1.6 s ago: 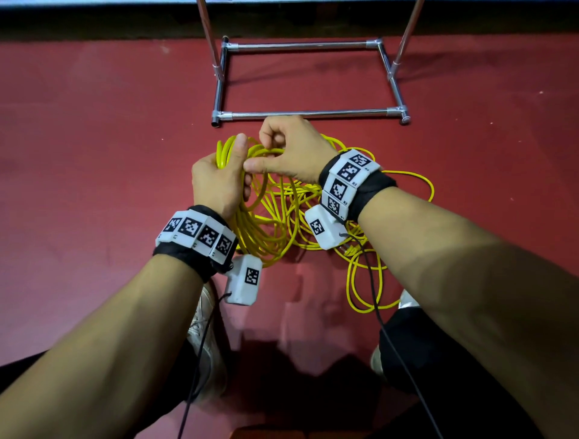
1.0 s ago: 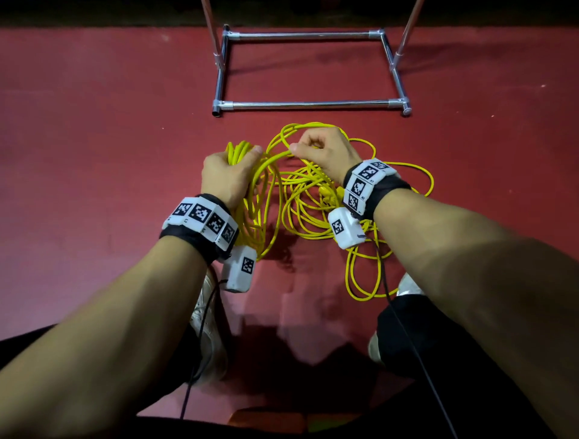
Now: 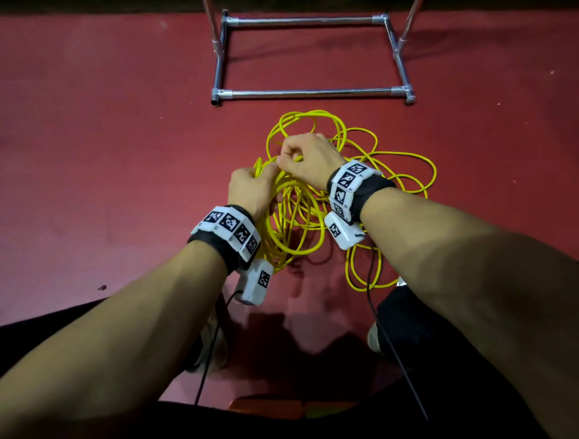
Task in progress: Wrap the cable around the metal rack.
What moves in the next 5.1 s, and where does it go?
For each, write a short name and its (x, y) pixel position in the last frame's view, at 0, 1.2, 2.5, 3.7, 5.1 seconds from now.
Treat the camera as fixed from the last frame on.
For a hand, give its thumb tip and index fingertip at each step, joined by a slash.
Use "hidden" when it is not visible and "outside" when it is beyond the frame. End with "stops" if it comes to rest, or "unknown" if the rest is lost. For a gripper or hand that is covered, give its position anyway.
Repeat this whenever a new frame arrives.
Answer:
yellow extension cable: (286, 208) (278, 211) (278, 203) (268, 183) (268, 193)
left hand: (277, 161)/(278, 188) (272, 168)/(265, 182) (282, 178)/(262, 181) (245, 160)/(229, 151) (235, 165)/(225, 157)
right hand: (279, 159)/(291, 165) (278, 164)/(305, 168) (297, 150)/(322, 174) (327, 123)/(359, 149) (297, 174)/(317, 177)

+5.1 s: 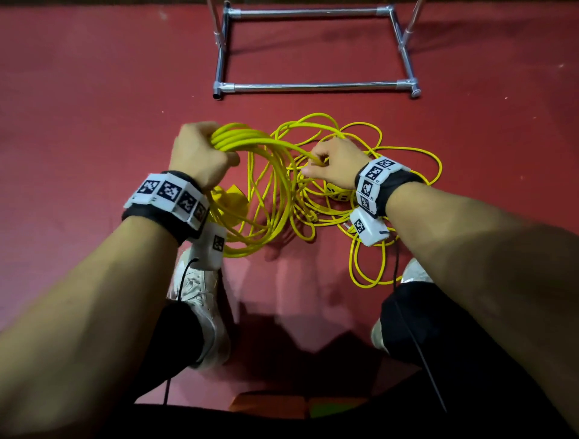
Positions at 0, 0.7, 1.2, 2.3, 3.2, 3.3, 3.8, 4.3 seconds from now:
yellow extension cable: (271, 188) (252, 160) (256, 155) (257, 161) (255, 178) (257, 177) (251, 171) (250, 172)
left hand: (239, 159)/(228, 151) (216, 119)/(206, 105) (220, 106)/(205, 113) (236, 96)/(239, 100) (271, 140)/(257, 147) (270, 132)/(248, 143) (251, 120)/(237, 127) (247, 121)/(236, 131)
right hand: (301, 169)/(321, 172) (315, 43)/(320, 81) (318, 132)/(329, 161) (292, 149)/(307, 167) (280, 127)/(293, 123) (304, 120)/(313, 127) (317, 196)/(313, 177) (324, 157)/(328, 163)

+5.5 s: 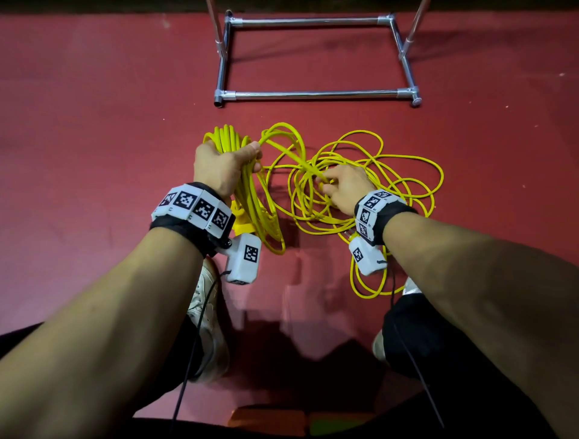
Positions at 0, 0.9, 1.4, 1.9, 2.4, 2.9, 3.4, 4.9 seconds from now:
yellow extension cable: (255, 190) (259, 197) (260, 190) (256, 176) (260, 176) (263, 181) (251, 166) (264, 174)
left hand: (260, 144)/(242, 155) (261, 152)/(260, 159) (267, 144)/(263, 148) (269, 134)/(263, 133) (268, 137)/(264, 135) (276, 139)/(272, 143) (233, 118)/(225, 125) (274, 139)/(269, 136)
right hand: (326, 186)/(322, 184) (295, 181)/(287, 186) (291, 158)/(291, 158) (304, 108)/(305, 111) (283, 141)/(291, 142) (292, 127)/(290, 125) (335, 148)/(344, 140) (295, 133)/(288, 127)

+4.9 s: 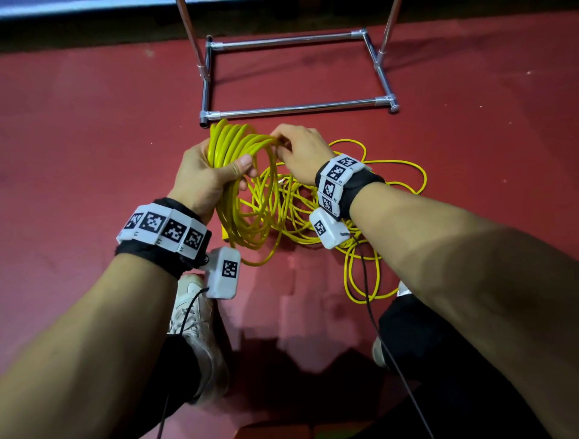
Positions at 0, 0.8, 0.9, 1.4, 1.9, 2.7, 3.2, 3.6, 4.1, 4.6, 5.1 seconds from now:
yellow extension cable: (248, 190) (236, 199) (237, 200) (243, 199) (243, 203) (245, 204) (245, 207) (244, 208) (236, 205) (247, 198) (258, 198)
left hand: (253, 157)/(249, 154) (221, 137)/(239, 154) (226, 141)/(242, 158) (231, 155)/(232, 162) (228, 145)/(240, 161) (226, 154)/(225, 164) (231, 156)/(233, 173) (225, 157)/(229, 168) (211, 154)/(221, 163) (233, 143)/(223, 157) (261, 161)/(248, 161)
right hand: (276, 149)/(269, 143) (259, 110)/(263, 114) (249, 126)/(251, 133) (254, 130)/(273, 141) (222, 138)/(256, 151) (255, 159)/(269, 154) (257, 164)/(258, 155) (250, 155)/(248, 149) (252, 146)/(252, 145) (265, 151)/(285, 165) (250, 136)/(273, 145)

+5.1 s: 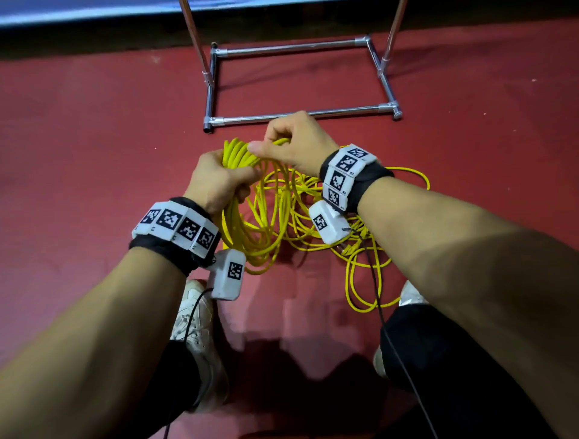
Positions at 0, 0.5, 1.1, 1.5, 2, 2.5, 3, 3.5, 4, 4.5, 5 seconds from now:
yellow extension cable: (259, 206) (264, 100) (273, 31) (245, 30) (255, 91) (272, 61) (245, 59) (242, 64) (225, 26) (235, 51) (221, 41)
left hand: (262, 170)/(249, 169) (267, 29)/(253, 34) outside outside outside outside outside outside outside outside outside
right hand: (252, 145)/(274, 154) outside/(302, 49) outside outside/(307, 24) outside outside outside/(317, 19) outside (288, 20)/(302, 51) outside/(306, 24) (282, 22)/(281, 44)

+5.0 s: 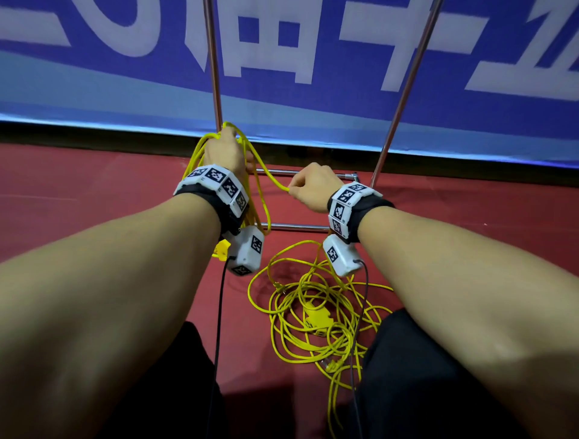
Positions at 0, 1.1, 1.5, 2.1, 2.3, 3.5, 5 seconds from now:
yellow extension cable: (252, 195) (251, 192) (271, 212) (272, 212) (273, 210) (275, 239) (277, 227)
left hand: (233, 130)/(247, 147) (277, 145)/(254, 161) (275, 156)/(265, 163) (268, 157)/(265, 164) (271, 159)/(271, 164) (294, 198)/(282, 202) (282, 198)/(269, 194)
right hand: (296, 187)/(293, 199) (280, 183)/(290, 207) (280, 163)/(289, 153) (293, 171)/(295, 200) (311, 164)/(311, 182) (291, 173)/(315, 189) (296, 184)/(308, 207)

